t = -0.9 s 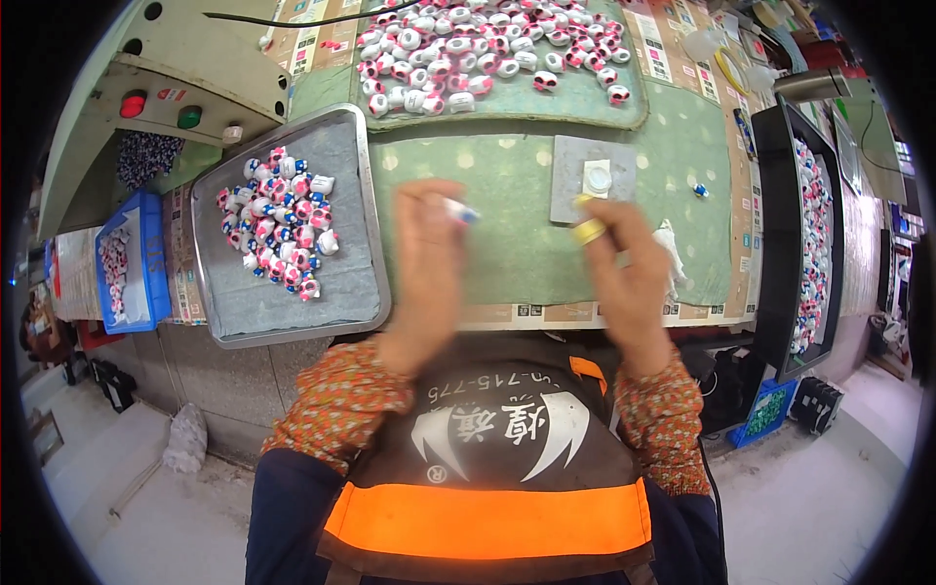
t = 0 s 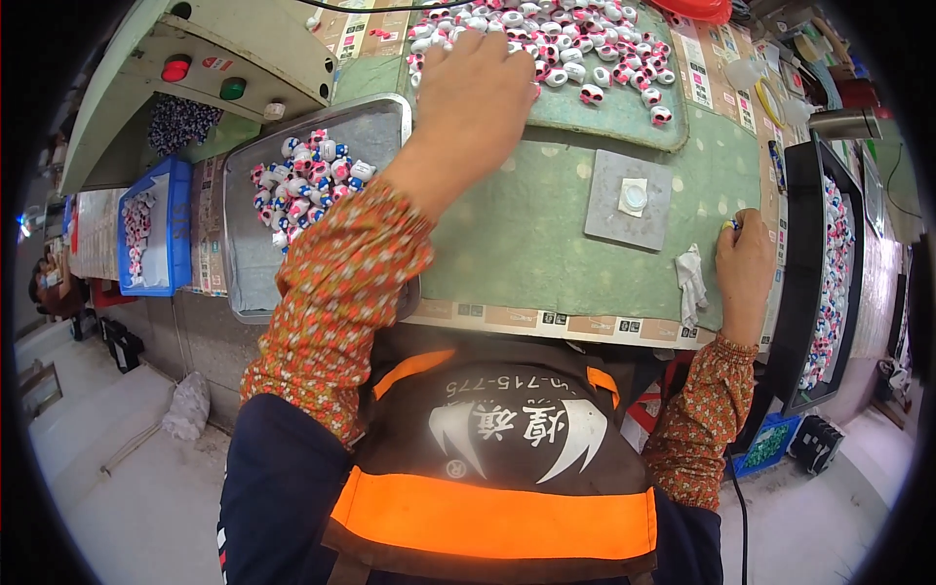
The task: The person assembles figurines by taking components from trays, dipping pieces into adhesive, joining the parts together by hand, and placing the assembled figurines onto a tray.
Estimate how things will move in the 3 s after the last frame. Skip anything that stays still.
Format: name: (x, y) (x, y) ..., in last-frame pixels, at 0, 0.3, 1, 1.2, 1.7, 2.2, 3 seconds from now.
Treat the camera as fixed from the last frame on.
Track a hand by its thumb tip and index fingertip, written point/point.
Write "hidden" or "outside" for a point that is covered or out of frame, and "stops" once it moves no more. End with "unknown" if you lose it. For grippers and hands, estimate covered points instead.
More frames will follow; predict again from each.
small blue figurine body: (736, 225) (718, 220) (634, 192) (648, 192) (561, 241) (545, 257) hidden
white and pink figurine head: hidden (537, 82) (553, 224) (556, 231) (549, 238) (545, 255) (426, 205)
left hand: (530, 84)/(521, 77) (535, 90)/(523, 72) (547, 215)/(573, 206) (548, 214)/(582, 218) (526, 220)/(562, 232) (529, 245)/(555, 247) (435, 210)/(435, 178)
right hand: (732, 226)/(741, 221) (723, 229)/(723, 217) (656, 204)/(650, 190) (661, 205)/(658, 188) (575, 254)/(580, 244) (553, 270)/(564, 265) (604, 253)/(603, 243)

